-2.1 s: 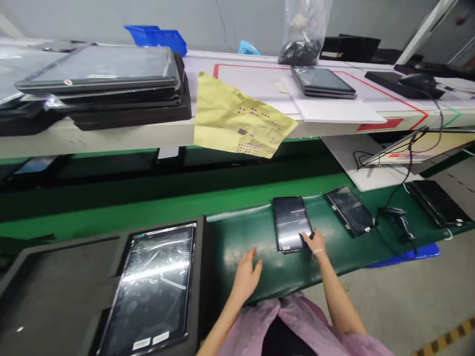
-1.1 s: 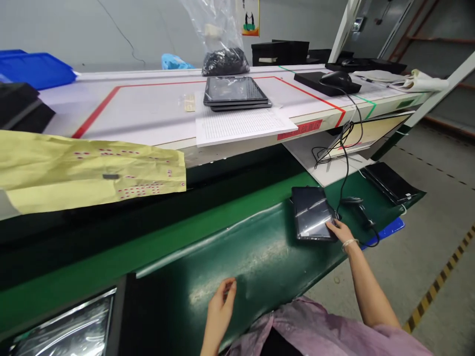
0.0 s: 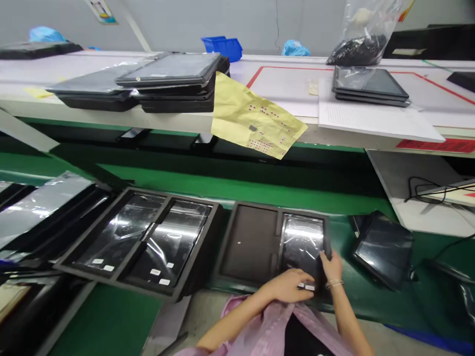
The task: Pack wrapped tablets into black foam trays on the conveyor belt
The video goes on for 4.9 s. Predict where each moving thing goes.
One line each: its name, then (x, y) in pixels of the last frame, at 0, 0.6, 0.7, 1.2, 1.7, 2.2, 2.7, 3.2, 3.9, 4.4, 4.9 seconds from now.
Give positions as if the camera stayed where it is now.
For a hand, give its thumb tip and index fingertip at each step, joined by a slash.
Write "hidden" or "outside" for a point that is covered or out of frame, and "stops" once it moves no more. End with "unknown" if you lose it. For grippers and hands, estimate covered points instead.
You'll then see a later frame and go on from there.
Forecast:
black foam tray: (276, 247) (290, 249) stops
wrapped gray dual-camera tablet: (302, 247) (318, 252) (318, 252) (320, 254) (350, 262) (329, 267) (352, 276) (343, 273) (291, 259) (304, 259) (280, 258)
left hand: (310, 292)/(314, 279) (292, 257)/(295, 252) (285, 249)/(285, 241) (243, 239)/(248, 225) (263, 235)/(263, 226) (303, 247)/(301, 215) (293, 288)/(325, 280) unknown

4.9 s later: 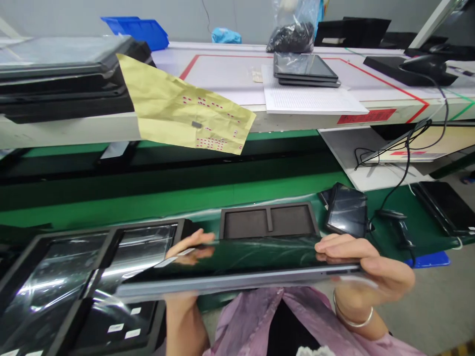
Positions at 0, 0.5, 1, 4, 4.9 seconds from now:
wrapped gray dual-camera tablet: (249, 263) (244, 270) (261, 266) (290, 289) (295, 241)
black foam tray: (93, 285) (93, 285) (93, 285) (93, 285) (144, 279)
wrapped gray triple-camera tablet: (134, 267) (134, 267) (134, 267) (134, 267) (185, 266)
wrapped dark tablet: (46, 292) (46, 292) (46, 292) (46, 292) (99, 299)
left hand: (192, 255)/(189, 243) (186, 269)/(191, 255) (201, 264)/(195, 256) (192, 330)/(216, 305) (229, 258)/(225, 252)
right hand: (332, 272)/(366, 269) (338, 274)/(356, 283) (322, 266)/(326, 274) (326, 233)/(317, 222) (303, 253)/(304, 243)

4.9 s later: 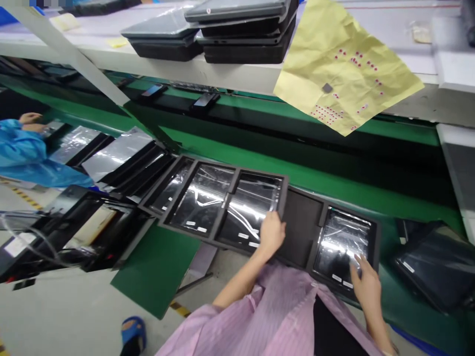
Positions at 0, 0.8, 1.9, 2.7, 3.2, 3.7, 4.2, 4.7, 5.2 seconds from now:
black foam tray: (226, 203) (255, 213) (317, 226) stops
wrapped gray triple-camera tablet: (251, 210) (282, 216) (342, 238) stops
wrapped dark tablet: (203, 200) (229, 209) (289, 217) stops
left hand: (279, 224)/(277, 217) (209, 205)/(195, 208) (266, 211)/(260, 213) (266, 211)/(260, 213) (266, 212)/(260, 213) (266, 212)/(260, 213) (267, 211)/(260, 213) (267, 212)/(259, 212) (309, 228)/(308, 223)

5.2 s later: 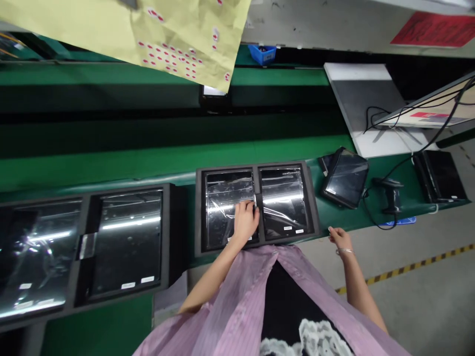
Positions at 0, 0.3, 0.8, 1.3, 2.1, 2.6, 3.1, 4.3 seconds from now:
wrapped gray triple-camera tablet: (283, 202) (283, 202) (287, 205) (315, 211) (331, 217) (323, 217) (318, 217) (260, 205)
wrapped dark tablet: (229, 208) (229, 208) (229, 208) (229, 208) (229, 208) (229, 208) (229, 208) (241, 201)
left hand: (254, 209)/(252, 203) (270, 211)/(262, 204) (276, 206)/(265, 201) (288, 216)/(285, 203) (258, 298)/(281, 313) unknown
right hand: (330, 227)/(332, 235) (325, 228)/(331, 237) (323, 216)/(326, 214) (320, 197)/(324, 189) (377, 226)/(385, 194) unknown

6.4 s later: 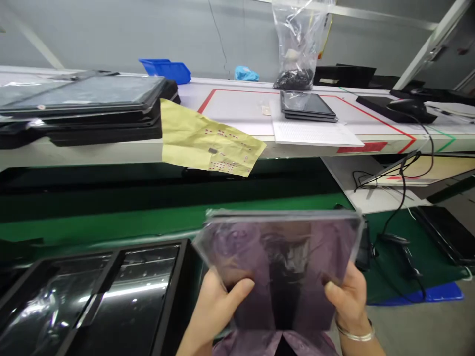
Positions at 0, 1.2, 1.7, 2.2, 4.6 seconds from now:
wrapped gray triple-camera tablet: (282, 272) (266, 305) (250, 316) (262, 318) (265, 316)
wrapped dark tablet: (282, 259) (253, 282) (249, 291) (260, 291) (264, 287)
left hand: (238, 265)/(240, 259) (241, 307)/(241, 299) (174, 300)/(186, 286) (227, 325)/(234, 304) (215, 297)/(208, 302)
right hand: (327, 283)/(321, 255) (315, 313)/(318, 307) (355, 292)/(345, 284) (302, 314)/(311, 292) (316, 303)/(306, 300)

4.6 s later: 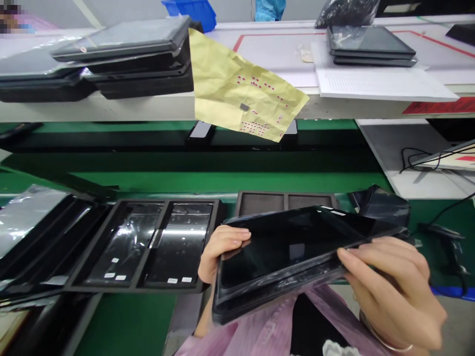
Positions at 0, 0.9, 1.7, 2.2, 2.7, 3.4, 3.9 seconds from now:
wrapped gray triple-camera tablet: (297, 272) (294, 282) (290, 282) (293, 278) (295, 233) (315, 233) (311, 233)
wrapped dark tablet: (293, 247) (287, 255) (286, 254) (289, 255) (288, 220) (262, 228) (263, 230)
left hand: (249, 247)/(243, 249) (236, 255)/(230, 253) (237, 256)/(235, 253) (233, 252)/(232, 246) (258, 187)/(276, 198) (258, 218)/(251, 212) (215, 239)/(206, 242)
right hand: (353, 273)/(345, 268) (341, 268)/(328, 257) (335, 277)/(305, 271) (350, 270)/(337, 242) (317, 230)/(312, 223) (329, 248)/(332, 243) (316, 242)/(315, 235)

